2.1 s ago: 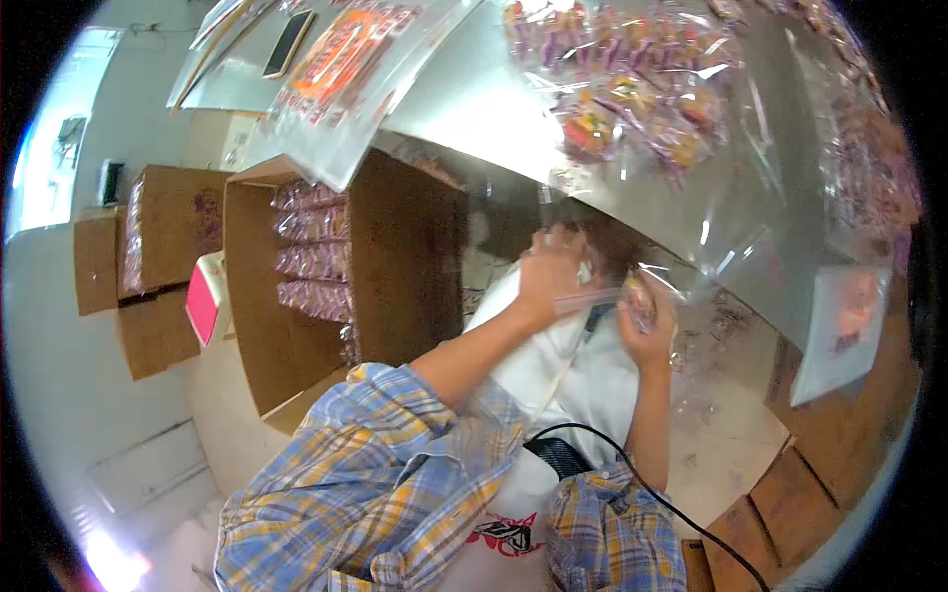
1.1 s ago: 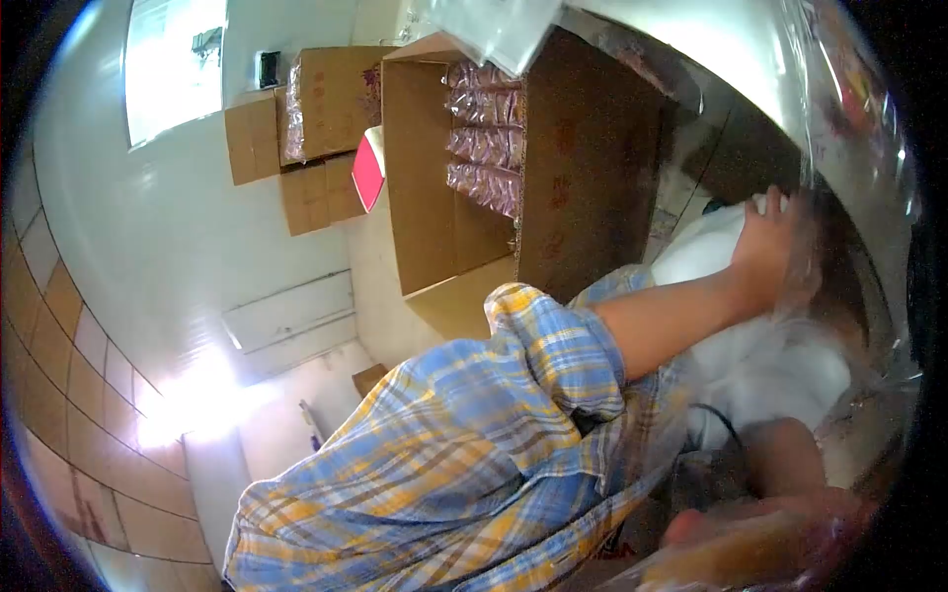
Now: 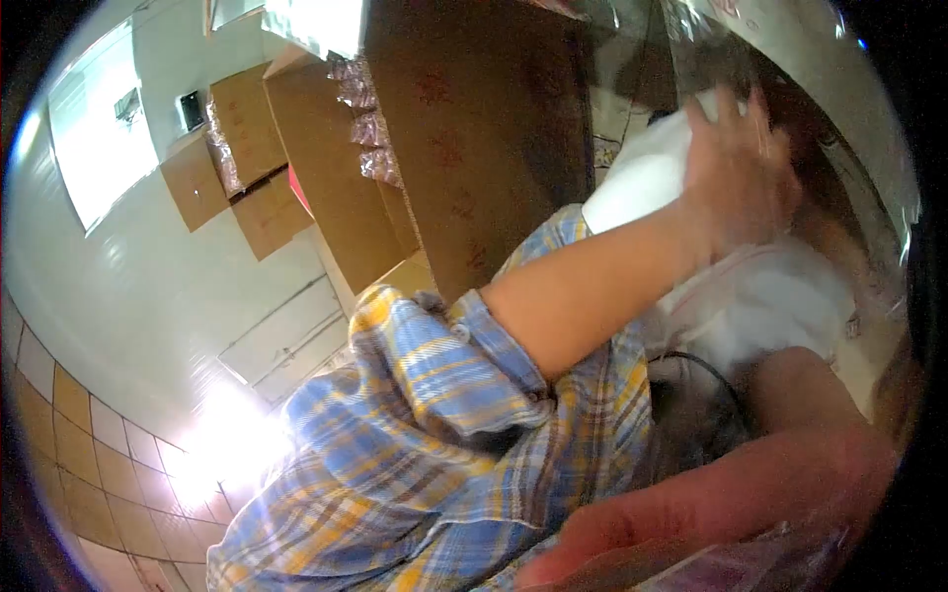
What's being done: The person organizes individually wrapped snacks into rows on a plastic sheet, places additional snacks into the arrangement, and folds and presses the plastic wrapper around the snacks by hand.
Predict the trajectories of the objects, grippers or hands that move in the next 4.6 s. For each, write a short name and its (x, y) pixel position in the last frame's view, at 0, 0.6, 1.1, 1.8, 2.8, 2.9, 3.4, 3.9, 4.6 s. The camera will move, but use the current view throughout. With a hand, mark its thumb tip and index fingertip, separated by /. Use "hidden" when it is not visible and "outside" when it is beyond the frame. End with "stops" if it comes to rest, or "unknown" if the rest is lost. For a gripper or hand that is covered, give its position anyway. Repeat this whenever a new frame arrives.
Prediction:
clear plastic bag: (815, 222) (802, 127) (767, 154) (811, 227) hidden hidden hidden hidden hidden
left hand: (791, 183)/(768, 126) (790, 185)/(771, 136) (795, 186)/(779, 125) (786, 192)/(765, 134) (785, 184)/(765, 139) (782, 183)/(760, 146) (647, 171)/(639, 159) unknown
right hand: (650, 558)/(614, 541) (635, 552)/(597, 533) (642, 528)/(617, 499) (679, 512)/(670, 481) unknown

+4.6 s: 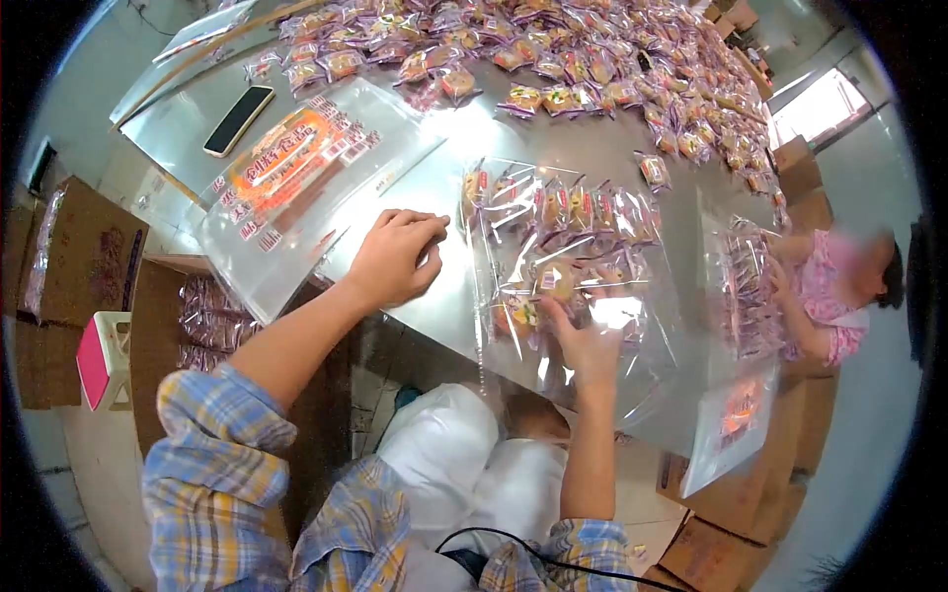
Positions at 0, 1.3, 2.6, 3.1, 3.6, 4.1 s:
purple-edged wrapped snack: (518, 309) (516, 303) (508, 271) (474, 267) stops
purple-edged wrapped snack: (578, 320) (578, 320) (578, 320) (516, 266) (506, 266) (502, 270)
right hand: (544, 303)/(579, 274) (506, 323)/(537, 306) (525, 296)/(553, 273) (503, 303)/(525, 265) (492, 294)/(515, 263) (540, 305)/(574, 263)

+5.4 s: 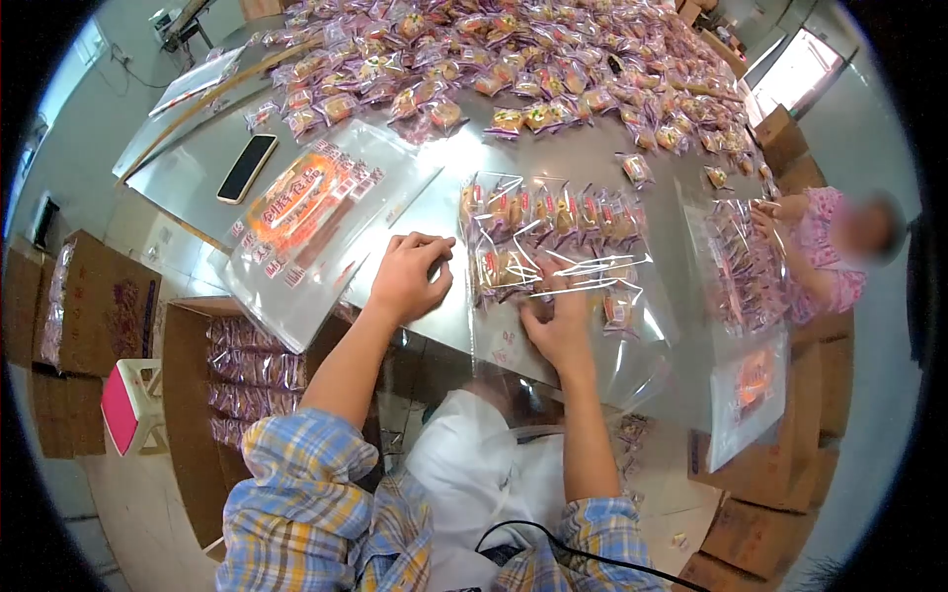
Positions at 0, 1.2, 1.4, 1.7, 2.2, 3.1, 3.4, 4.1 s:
purple-edged wrapped snack: (618, 311) (618, 311) (618, 311) (615, 315) (567, 314) (605, 296) (611, 287) (588, 285)
right hand: (530, 301)/(542, 262) (525, 289)/(555, 259) (519, 298)/(552, 256) (593, 320)/(639, 297) (564, 316)/(572, 286) (596, 302)/(624, 275) (597, 290)/(619, 272) (566, 303)/(603, 266)

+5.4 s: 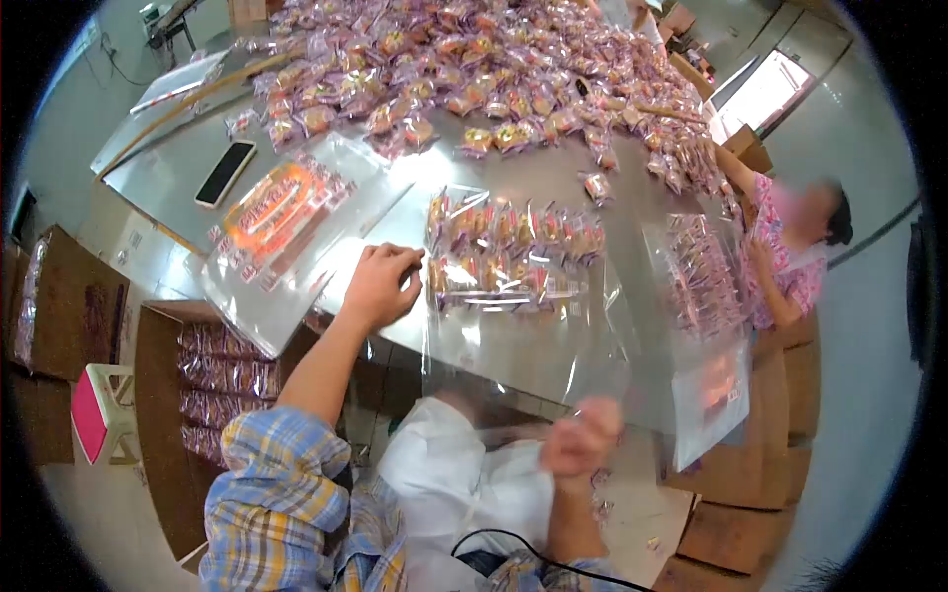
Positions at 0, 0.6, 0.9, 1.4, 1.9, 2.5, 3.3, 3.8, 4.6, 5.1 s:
purple-edged wrapped snack: (595, 186) (593, 183) (567, 182) (499, 153) (490, 136) (689, 387) (544, 390) (551, 392) (577, 393) (535, 440)
purple-edged wrapped snack: (476, 141) (476, 141) (476, 141) (479, 140) (483, 120) (680, 369) (559, 353) (559, 358) (577, 362) (501, 413)
right hand: (557, 423)/(567, 417) (589, 191)/(603, 157) (561, 188)/(562, 164) (481, 116)/(487, 127) (481, 134)/(491, 114) (670, 386)/(696, 370) (545, 394)/(553, 358) (536, 392)/(553, 367) (548, 400)/(561, 376) (519, 452)/(514, 423)

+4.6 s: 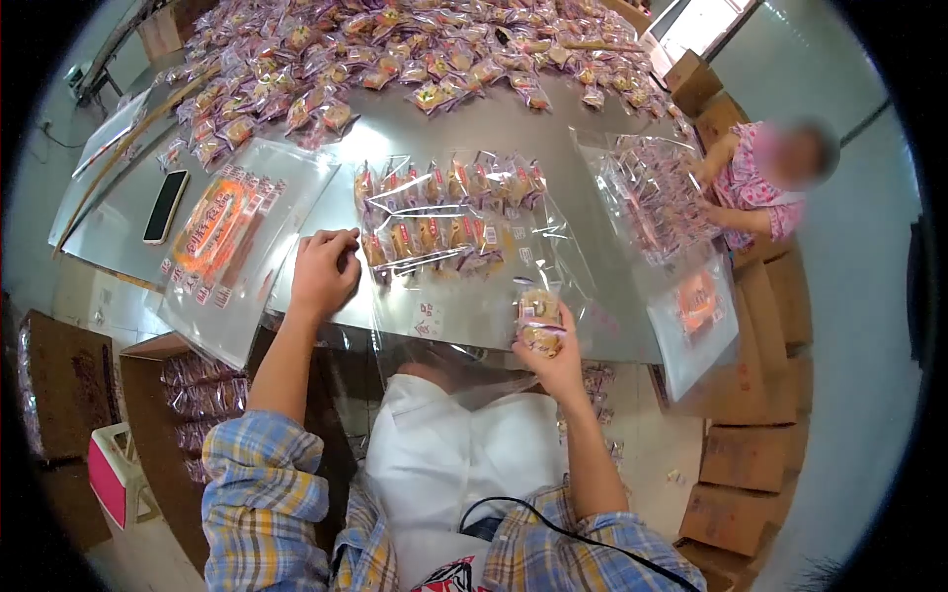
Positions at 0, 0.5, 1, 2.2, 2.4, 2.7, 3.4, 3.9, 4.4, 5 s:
purple-edged wrapped snack: (542, 339) (507, 396) (538, 317) (498, 260) (505, 260) (500, 259) (510, 252) (527, 253) (542, 254) (538, 254)
purple-edged wrapped snack: (536, 308) (466, 372) (527, 286) (516, 221) (521, 222) (521, 220) (524, 220) (516, 212) stops
right hand: (512, 352)/(521, 325) (491, 411)/(482, 382) (505, 312)/(531, 289) (488, 262)/(498, 228) (498, 261)/(503, 231) (491, 257)/(496, 230) (495, 254)/(521, 219) (510, 251)/(534, 234) (519, 246)/(540, 238) (512, 244)/(532, 236)

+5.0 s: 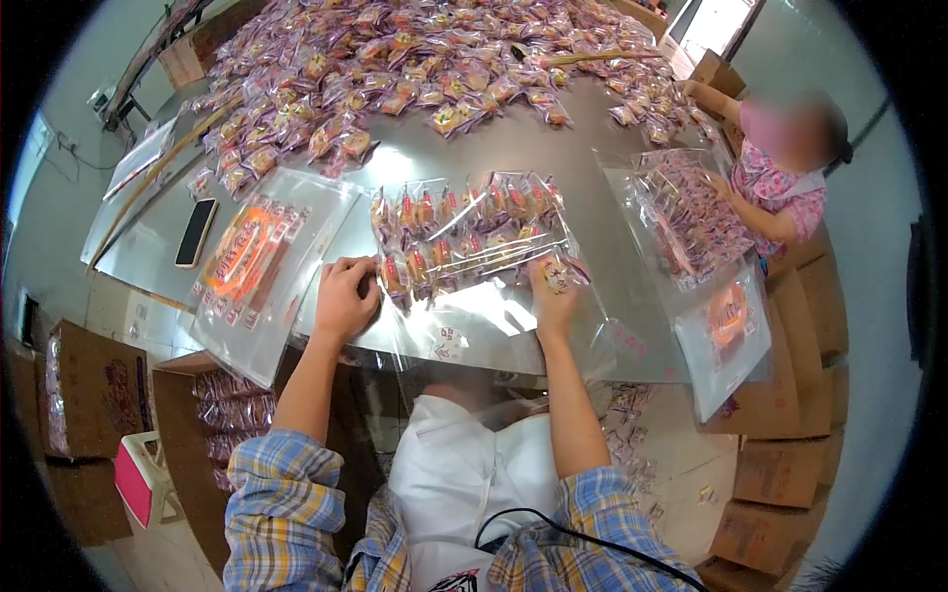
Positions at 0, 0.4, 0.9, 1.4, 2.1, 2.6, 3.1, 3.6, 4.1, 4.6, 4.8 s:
purple-edged wrapped snack: (560, 275) (561, 270) (562, 255) (563, 244) (555, 231) (554, 229) (551, 230) (549, 231) stops
right hand: (533, 266)/(553, 257) (548, 259)/(557, 253) (544, 245)/(549, 247) (544, 236)/(568, 229) (537, 247)/(559, 220) (525, 240)/(546, 225) (534, 264)/(529, 243) (522, 260)/(529, 245) (513, 268)/(518, 246) (522, 261)/(539, 228) (518, 262)/(538, 235)

